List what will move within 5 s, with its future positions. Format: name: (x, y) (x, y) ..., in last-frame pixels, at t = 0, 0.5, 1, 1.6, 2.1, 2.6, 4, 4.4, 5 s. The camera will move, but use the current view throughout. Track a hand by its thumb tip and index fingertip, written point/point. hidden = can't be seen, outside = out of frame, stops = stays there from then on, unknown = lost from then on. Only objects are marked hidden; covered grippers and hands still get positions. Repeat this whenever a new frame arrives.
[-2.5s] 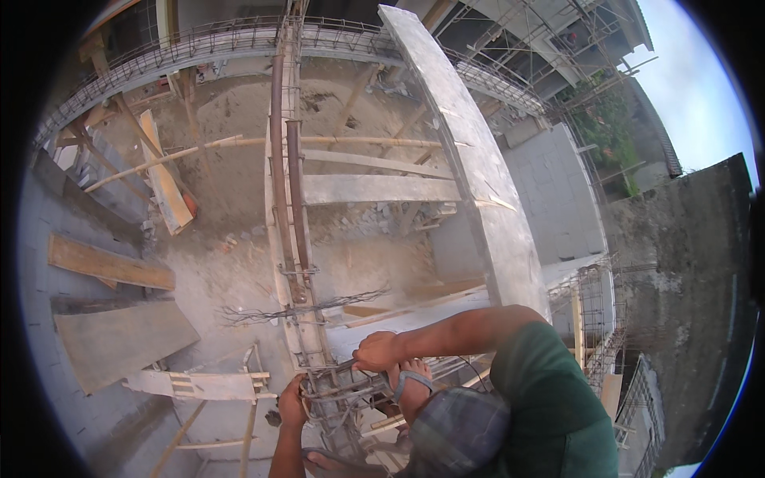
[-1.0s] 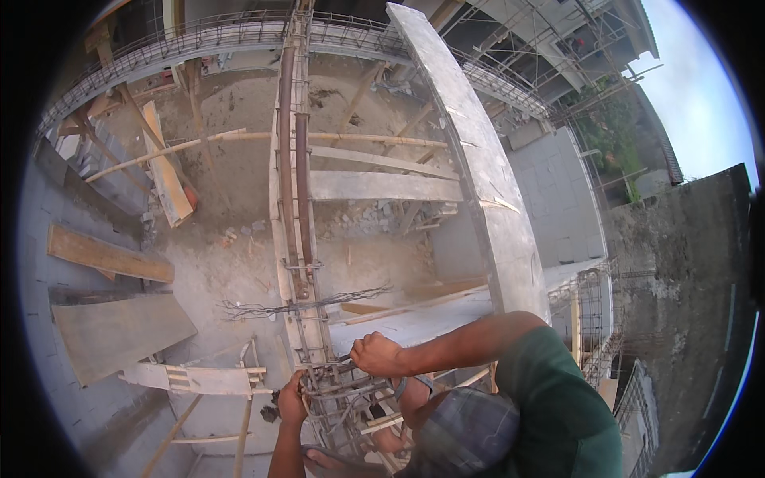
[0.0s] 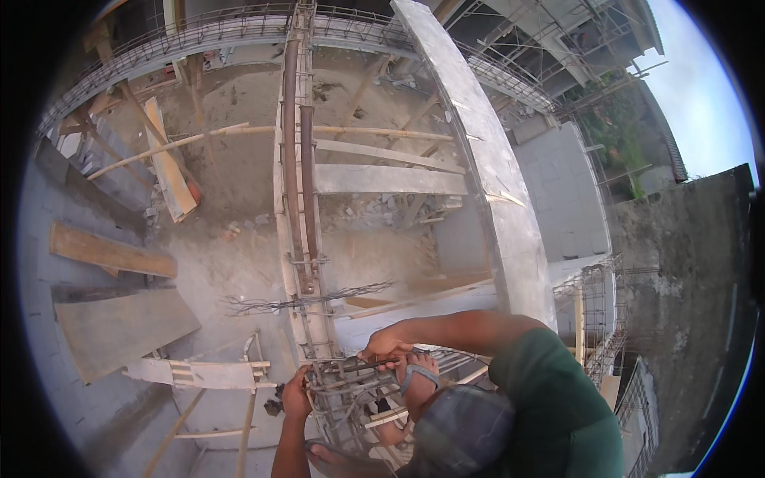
metal pincers: (353, 362) (346, 350) (361, 364) (349, 354) (371, 349) (405, 335) (267, 342) (274, 341) (424, 306)
left hand: (311, 386)/(308, 365) (309, 384)/(306, 362) (312, 385)/(308, 361) (316, 385)/(309, 361) (315, 382)/(310, 362) (313, 388)/(307, 361) (327, 372)/(323, 385) (329, 365)/(323, 380) (341, 367)/(320, 375)
right hand: (355, 359)/(372, 368) (369, 354)/(364, 339) (348, 351)/(369, 370) (377, 360)/(373, 351) (399, 366)/(403, 360) (448, 348)/(447, 335) (308, 326)/(296, 315) (316, 320)/(305, 310) (439, 331)/(447, 320)

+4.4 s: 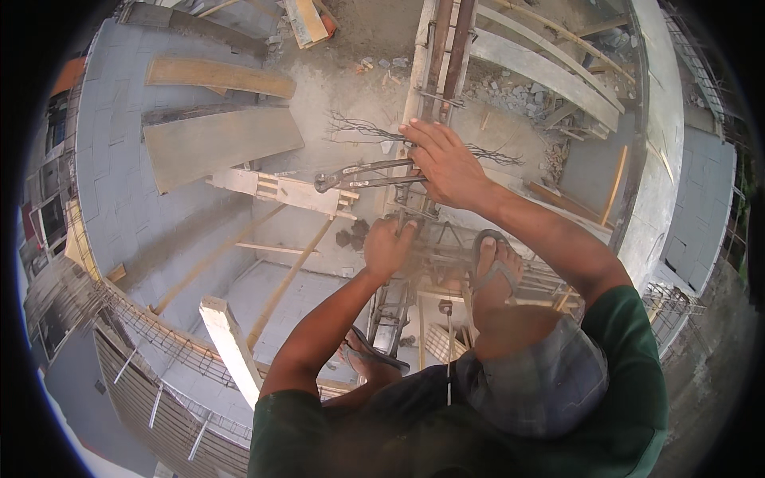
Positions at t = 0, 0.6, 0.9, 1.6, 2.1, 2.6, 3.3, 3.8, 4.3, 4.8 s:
metal pincers: (365, 174) (540, 213) (550, 231) (547, 232) (534, 234) (538, 225) (510, 247) (377, 267) (347, 269) (354, 263)
left hand: (413, 224)/(399, 237) (425, 232)/(399, 230) (425, 236)/(410, 219) (415, 225)/(395, 232) (405, 219)/(390, 232) (390, 209)/(391, 219) (363, 212)/(368, 206) (398, 262)/(402, 253) (335, 239)/(350, 241) (349, 235)/(360, 242)
right hand: (422, 169)/(414, 153) (539, 248)/(552, 242) (537, 256)/(549, 254) (530, 258)/(541, 261) (526, 262)/(541, 259) (528, 258)/(540, 258) (496, 282)/(508, 281) (393, 318)/(411, 297) (404, 314)/(410, 305) (415, 348)/(408, 356)

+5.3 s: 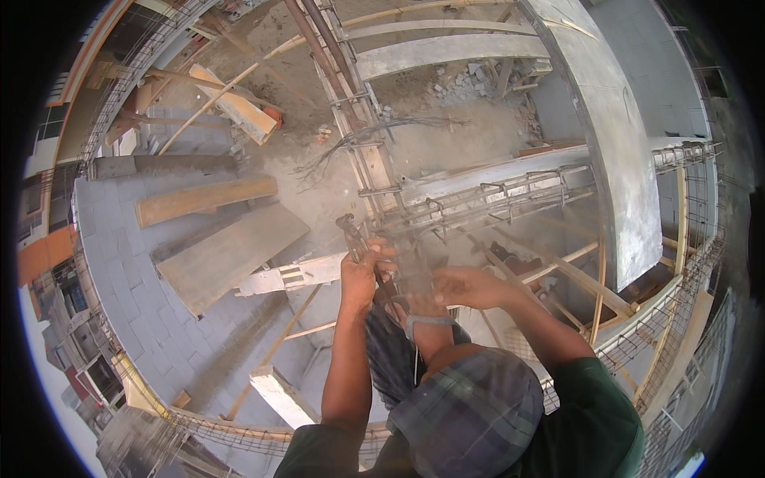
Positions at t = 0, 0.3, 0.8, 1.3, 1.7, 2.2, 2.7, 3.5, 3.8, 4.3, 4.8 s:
metal pincers: (363, 253) (376, 254) (378, 277) (394, 286) (347, 276) (364, 249) (368, 245) (365, 244) (368, 243) (367, 243) hidden
left hand: (376, 244)/(381, 241) (388, 252)/(390, 238) (391, 271)/(401, 267) (403, 293)/(413, 283) (363, 263)/(361, 271) (380, 242)/(373, 242) (391, 239)/(381, 242) (380, 246)/(376, 242) (381, 247)/(380, 246) (381, 248)/(383, 248) (388, 246)/(391, 252)
right hand: (434, 289)/(434, 289) (425, 267)/(425, 276) (461, 242)/(461, 243) (452, 248)/(453, 249) (497, 276)/(498, 281) (441, 256)/(444, 256) (430, 259)/(430, 259) (429, 253)/(431, 254) (427, 253)/(431, 256) (425, 255)/(418, 249) (410, 261)/(403, 248)

